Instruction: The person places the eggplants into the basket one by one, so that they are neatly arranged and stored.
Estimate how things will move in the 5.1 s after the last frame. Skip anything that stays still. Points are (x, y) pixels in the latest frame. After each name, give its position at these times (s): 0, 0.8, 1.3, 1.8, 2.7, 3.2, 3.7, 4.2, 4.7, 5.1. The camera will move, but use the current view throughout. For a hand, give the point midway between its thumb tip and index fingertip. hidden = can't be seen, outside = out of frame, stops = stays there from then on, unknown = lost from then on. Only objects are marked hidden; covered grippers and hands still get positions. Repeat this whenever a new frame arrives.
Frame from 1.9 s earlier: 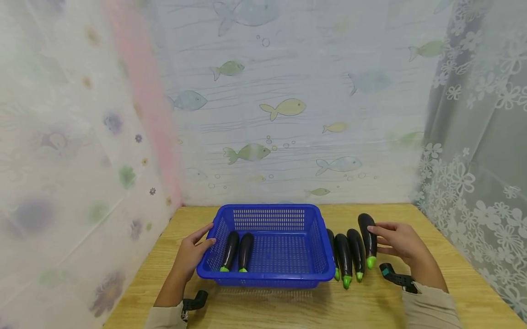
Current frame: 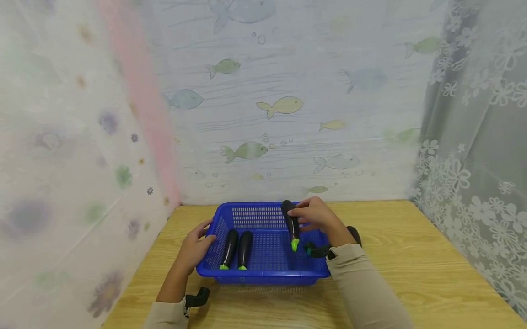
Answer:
dark purple eggplant with green stem: (291, 224) (275, 232) (272, 244) (268, 248) (261, 249) stops
right hand: (289, 210) (273, 221) (273, 229) (270, 233) (263, 238) (266, 235) (263, 230) (261, 222) (282, 219) (313, 217)

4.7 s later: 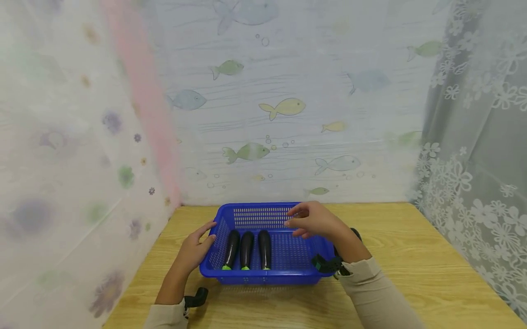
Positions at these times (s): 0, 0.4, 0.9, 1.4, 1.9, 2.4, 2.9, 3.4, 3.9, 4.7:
dark purple eggplant with green stem: (357, 251) (357, 251) (357, 251) (357, 251) (357, 251) (357, 251) (357, 250) (359, 250) (361, 245) (358, 232)
right hand: (284, 220) (315, 219) (344, 219) (356, 222) (360, 233) (360, 238) (357, 240) (360, 238) (361, 232) (359, 220)

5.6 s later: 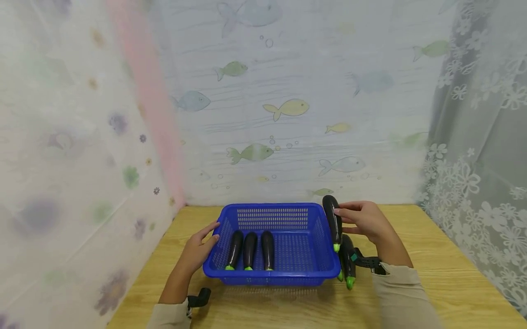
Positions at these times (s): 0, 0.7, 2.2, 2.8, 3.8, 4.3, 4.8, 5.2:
dark purple eggplant with green stem: (333, 222) (308, 223) (285, 244) (278, 249) stops
right hand: (335, 208) (308, 209) (284, 233) (280, 239) (281, 230) (281, 221) (296, 214) (319, 214)

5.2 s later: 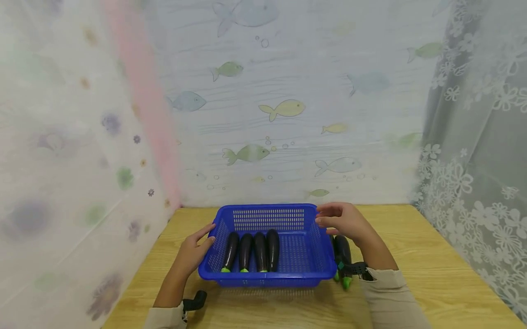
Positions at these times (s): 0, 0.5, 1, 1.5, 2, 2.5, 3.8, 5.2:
dark purple eggplant with green stem: (344, 258) (344, 258) (344, 258) (344, 258) (344, 258) (343, 257) (348, 256) (351, 243)
right hand: (315, 215) (334, 219) (347, 223) (350, 233) (349, 241) (345, 242) (347, 240) (350, 227)

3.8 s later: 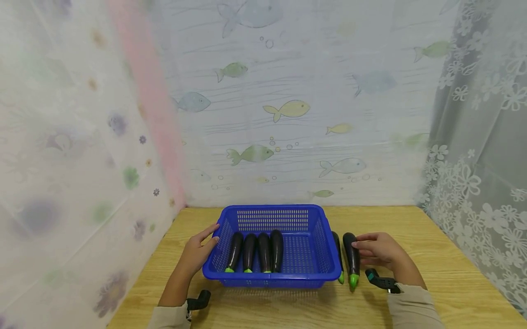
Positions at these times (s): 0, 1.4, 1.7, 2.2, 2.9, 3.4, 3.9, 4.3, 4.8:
dark purple eggplant with green stem: (352, 259) (355, 246) (355, 244) (349, 241) (330, 228) (316, 229) (301, 233) (294, 238) (291, 243)
right hand: (352, 241) (355, 228) (354, 226) (349, 222) (330, 210) (314, 211) (299, 216) (290, 222) (288, 227)

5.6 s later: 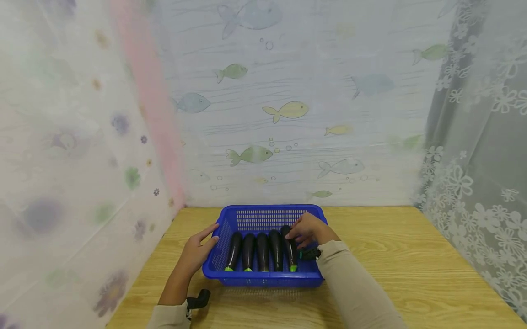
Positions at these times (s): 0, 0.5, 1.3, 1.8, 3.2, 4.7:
right hand: (286, 233) (284, 231) (286, 219) (295, 213) (336, 225) (338, 243)

